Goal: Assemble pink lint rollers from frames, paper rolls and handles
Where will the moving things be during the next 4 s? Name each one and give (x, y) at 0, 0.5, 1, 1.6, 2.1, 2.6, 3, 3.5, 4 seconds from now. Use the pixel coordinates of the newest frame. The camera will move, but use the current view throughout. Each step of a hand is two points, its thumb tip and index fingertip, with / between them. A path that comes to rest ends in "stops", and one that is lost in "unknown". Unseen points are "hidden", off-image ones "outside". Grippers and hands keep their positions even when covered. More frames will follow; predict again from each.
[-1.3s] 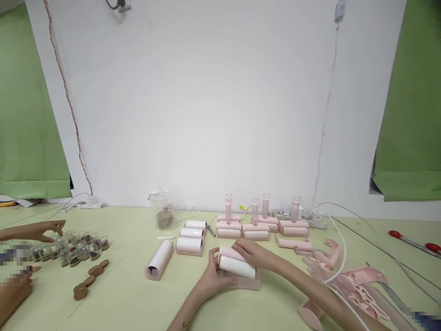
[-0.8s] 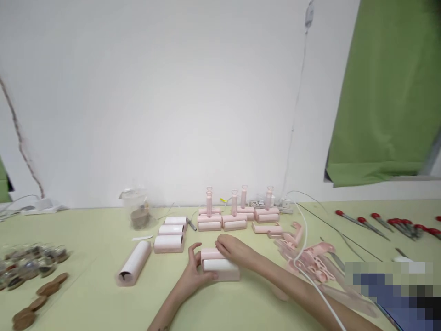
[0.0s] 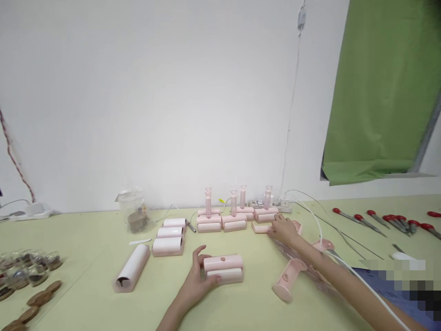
pink lint roller head with white roll: (223, 267) (224, 268) (223, 267) (222, 268) (224, 270) (227, 275) (226, 273) (227, 275) (233, 278)
translucent roller cover: (226, 278) (227, 280) (225, 278) (225, 278) (227, 280) (232, 282) (230, 283) (229, 286) (234, 289)
translucent pink handle tube: hidden (249, 225) (226, 245) (225, 245) (223, 249) stops
left hand: (217, 274)/(206, 248) (220, 279)/(209, 250) (220, 280)/(212, 253) (220, 279)/(214, 257) (219, 284)/(213, 267) (223, 290)/(215, 278) (222, 290)/(216, 269) (227, 243)/(214, 213) (238, 238)/(228, 252)
right hand: (269, 229)/(270, 225) (252, 228)/(252, 226) (236, 242)/(234, 235) (235, 243)/(226, 240) (229, 250)/(221, 246) (223, 250)/(223, 247) (216, 253)/(213, 241) (280, 232)/(287, 236) (295, 246)/(292, 248)

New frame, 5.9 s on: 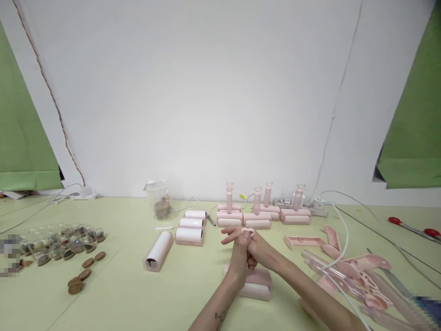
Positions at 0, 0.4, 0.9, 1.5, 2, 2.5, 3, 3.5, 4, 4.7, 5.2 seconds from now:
pink lint roller head with white roll: (254, 282) (251, 282) (287, 216) (288, 222) stops
translucent roller cover: (254, 293) (251, 294) (287, 223) (288, 226) stops
translucent pink handle tube: (249, 255) (248, 256) (288, 200) (290, 204) stops
pink handle cap with loop: (248, 233) (247, 235) (291, 188) stops
white paper roll: (159, 248) (159, 248) (159, 248) (160, 245) (196, 299) (268, 281) (271, 283) (271, 293) (269, 310) (249, 280) (262, 292)
translucent roller cover: (161, 261) (161, 261) (161, 261) (163, 257) (193, 312) (253, 273) (227, 261) (231, 259) stops
pink roll end plug: hidden hidden hidden hidden hidden hidden (262, 294) (263, 303) (266, 327) (271, 294) (271, 303)
right hand: (236, 237)/(225, 244) (239, 243)/(237, 236) (286, 190)/(286, 189) (280, 227)/(277, 216) (261, 291)/(247, 275) (267, 294)/(256, 264) (271, 261)/(263, 273) (267, 264)/(259, 278) (260, 276)/(251, 306) (280, 258)/(255, 260) (274, 290)/(261, 259)

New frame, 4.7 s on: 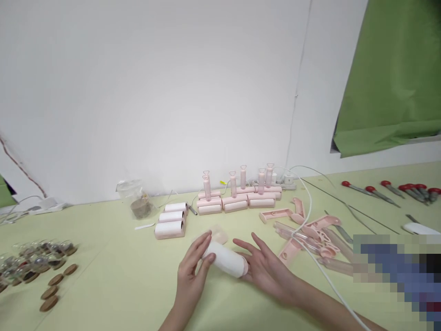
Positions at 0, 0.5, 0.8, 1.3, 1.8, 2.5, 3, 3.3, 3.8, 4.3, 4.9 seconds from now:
white paper roll: (225, 259) (237, 267) (246, 259) (224, 264) (224, 265) (232, 269) (239, 267) (242, 271) (244, 275) (243, 273) (248, 277)
pink roll end plug: (245, 268) (243, 275) (243, 281) (222, 290) hidden hidden hidden hidden hidden hidden hidden
pink roller frame: (291, 250) (291, 250) (291, 250) (285, 263) (245, 259) (246, 279) (248, 277) (250, 283) (253, 287) (252, 286) (258, 292)
left hand: (212, 254)/(213, 237) (232, 284)/(235, 266) (229, 252)/(220, 229) (225, 245)/(225, 238) (222, 246)/(215, 240) (250, 275)/(229, 238) (250, 296)/(241, 252) (249, 300)/(245, 267) (254, 312)/(246, 274) (258, 316)/(244, 271) (254, 312)/(250, 275)
right hand: (251, 234)/(230, 240) (243, 265)/(236, 238) (246, 293)/(245, 230) (295, 260)/(281, 258) (239, 249)/(239, 254) (245, 249)/(239, 235) (251, 269)/(244, 267) (258, 277)/(255, 276) (264, 277)/(261, 277) (262, 272)/(260, 278) (267, 278)/(267, 276)

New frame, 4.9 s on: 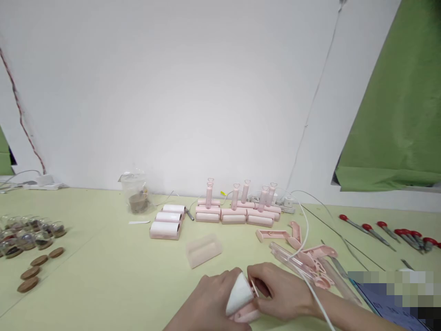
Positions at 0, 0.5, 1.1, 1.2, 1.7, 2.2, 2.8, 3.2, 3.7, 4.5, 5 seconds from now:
white paper roll: (238, 294) (227, 279) (237, 254) (233, 264) (227, 273) (222, 279) (232, 282) (232, 282) (233, 283) (234, 286) (230, 295)
translucent roller cover: (203, 250) (203, 250) (227, 276) (234, 282) (234, 286) (227, 289) (232, 289) (233, 288) (233, 289) (235, 289) (233, 299)
pink roller frame: (249, 311) (241, 273) (238, 242) (232, 250) (227, 259) (223, 268) (232, 270) (232, 270) (232, 271) (230, 276) (226, 290)
translucent pink handle tube: hidden hidden hidden hidden hidden hidden (283, 255) (239, 234) (239, 254) (234, 254) (226, 261)
left hand: outside/(242, 292) (239, 295)/(237, 265) (218, 278)/(210, 242) (226, 290)/(216, 248) (226, 289)/(219, 253) (226, 288)/(217, 251) (225, 290)/(219, 254) (225, 289)/(220, 256) (226, 290)/(222, 259) (227, 297)/(218, 254) (240, 306)/(224, 259)
right hand: (260, 297)/(260, 296) (237, 287)/(233, 280) (243, 249)/(235, 238) (234, 253)/(226, 244) (227, 260)/(218, 253) (224, 272)/(214, 261) (276, 241)/(275, 244) (249, 224)/(243, 219) (245, 252)/(230, 239) (231, 238)/(236, 244) (227, 255)/(226, 259)

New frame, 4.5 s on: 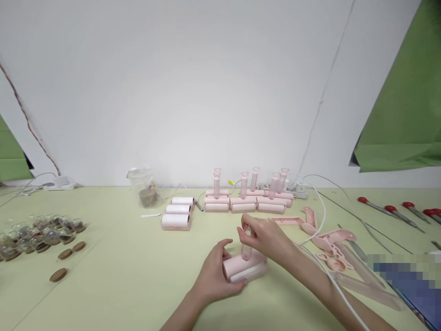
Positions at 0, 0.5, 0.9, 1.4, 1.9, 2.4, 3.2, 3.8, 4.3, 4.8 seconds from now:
white paper roll: (248, 272) (244, 281) (249, 278) (251, 273) (252, 274) (246, 279) (247, 282) (247, 284) (243, 286) (243, 286)
translucent roller cover: (249, 276) (247, 285) (251, 281) (252, 278) (252, 279) (245, 284) (248, 286) (250, 287) (244, 291) (244, 291)
pink roller frame: (243, 263) (240, 276) (243, 273) (250, 261) (249, 263) (253, 270) (246, 275) (240, 278) (240, 271) (240, 271)
translucent pink handle tube: (247, 244) (239, 251) (240, 249) (251, 247) (252, 245) (249, 244) (251, 253) (248, 255) (240, 251) (240, 251)
left hand: (242, 283)/(230, 242) (255, 290)/(236, 247) (251, 285)/(235, 245) (241, 275)/(228, 243) (244, 284)/(231, 243) (234, 276)/(243, 242) unknown
right hand: (243, 228)/(248, 233) (239, 244)/(239, 248) (236, 246)/(239, 248) (245, 239)/(241, 238) (240, 236)/(257, 245) (241, 242)/(253, 245) (241, 234)/(255, 239) (233, 240)/(241, 247) (321, 246)/(327, 253) (305, 233)/(305, 237)

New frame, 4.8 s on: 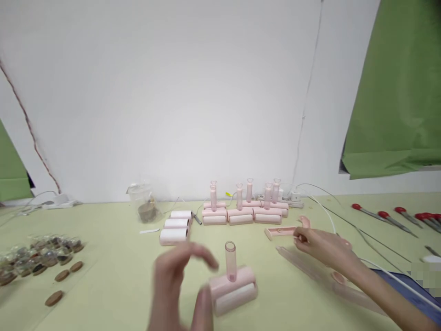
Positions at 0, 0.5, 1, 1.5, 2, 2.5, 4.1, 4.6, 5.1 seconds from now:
white paper roll: (234, 297) (234, 294) (234, 296) (234, 297) (233, 297) (232, 296) (218, 226) stops
translucent roller cover: (236, 303) (236, 298) (235, 303) (234, 303) hidden hidden hidden (217, 229) (217, 229)
pink roller frame: (232, 282) (233, 284) (233, 285) (234, 286) (242, 285) (238, 287) (218, 220) stops
translucent pink handle tube: (231, 261) (230, 261) (232, 261) (233, 261) (233, 266) (233, 265) (216, 207) stops
pink handle cap with loop: hidden (228, 238) (230, 236) (232, 237) (232, 236) (230, 240) (215, 193) stops
white paper roll: (174, 235) (174, 235) (174, 235) (174, 235) (174, 235) (174, 235) (250, 265) (254, 268) (253, 281)
translucent roller cover: (174, 243) (174, 243) (174, 243) (174, 243) (174, 243) (174, 243) (235, 261) (204, 240) (223, 245)
left hand: (212, 259)/(212, 237) (245, 253)/(239, 264) (241, 265)/(240, 257) (245, 268)/(236, 272) (235, 238)/(234, 259) (240, 259)/(241, 261) (239, 231)/(233, 243) (200, 233)/(196, 227) (230, 259)/(232, 248)
right hand: (298, 241)/(298, 245) (231, 235)/(229, 235) (226, 241)/(228, 255) (221, 240)/(220, 246) (220, 249)/(211, 262) (231, 258)/(222, 242) (248, 246)/(226, 254) (249, 245)/(236, 253) (243, 254)/(229, 265)

